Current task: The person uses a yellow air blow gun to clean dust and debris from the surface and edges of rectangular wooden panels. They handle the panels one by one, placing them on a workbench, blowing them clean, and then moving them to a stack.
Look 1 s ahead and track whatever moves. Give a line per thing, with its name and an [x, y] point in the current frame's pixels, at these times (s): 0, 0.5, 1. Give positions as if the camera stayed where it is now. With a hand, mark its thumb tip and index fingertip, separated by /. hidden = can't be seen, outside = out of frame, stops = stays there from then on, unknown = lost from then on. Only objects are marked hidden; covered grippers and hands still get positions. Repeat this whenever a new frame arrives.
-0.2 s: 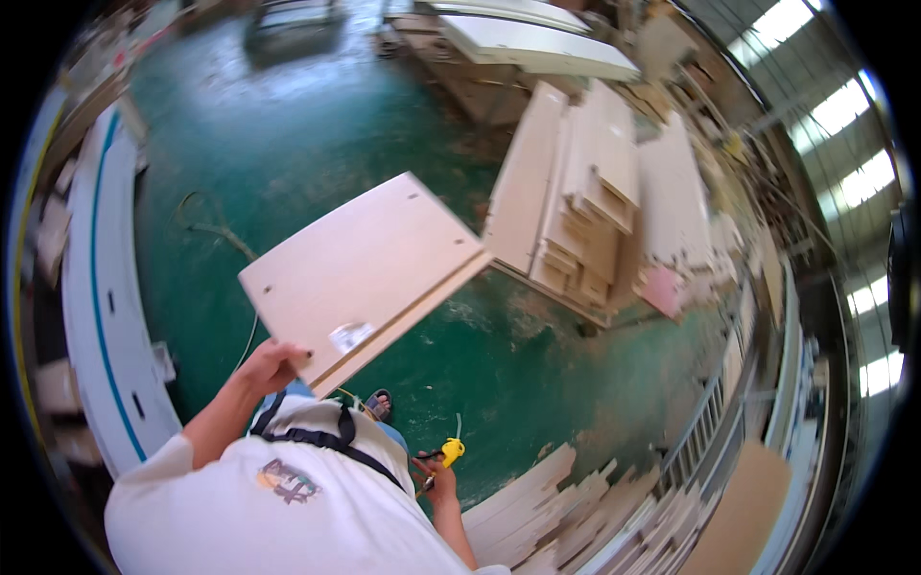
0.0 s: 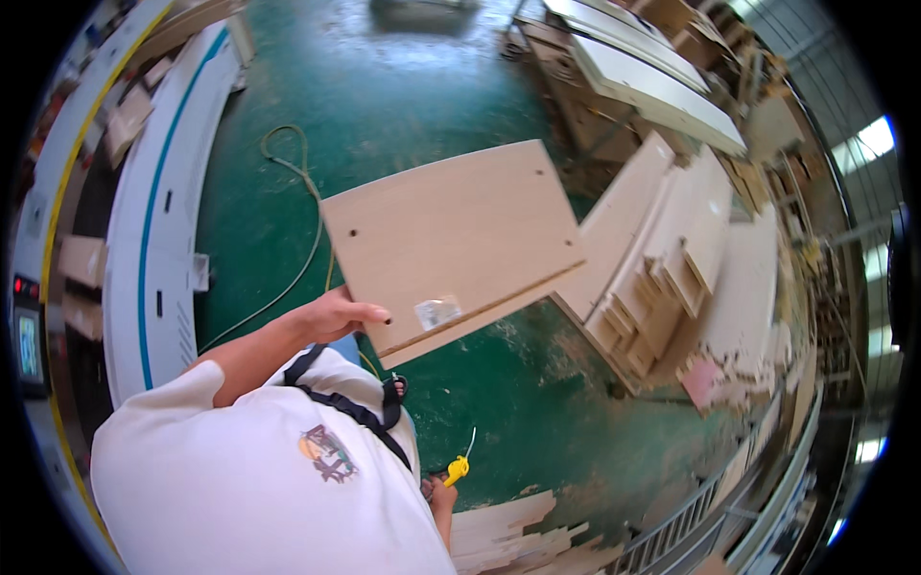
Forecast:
light wooden panel with white label: [452, 247] [460, 162] [371, 80]
left hand: [380, 314]/[393, 292] [410, 210]/[421, 203] [351, 124]/[357, 129]
right hand: [430, 477]/[436, 473] [462, 432]/[468, 425] [439, 288]/[440, 282]

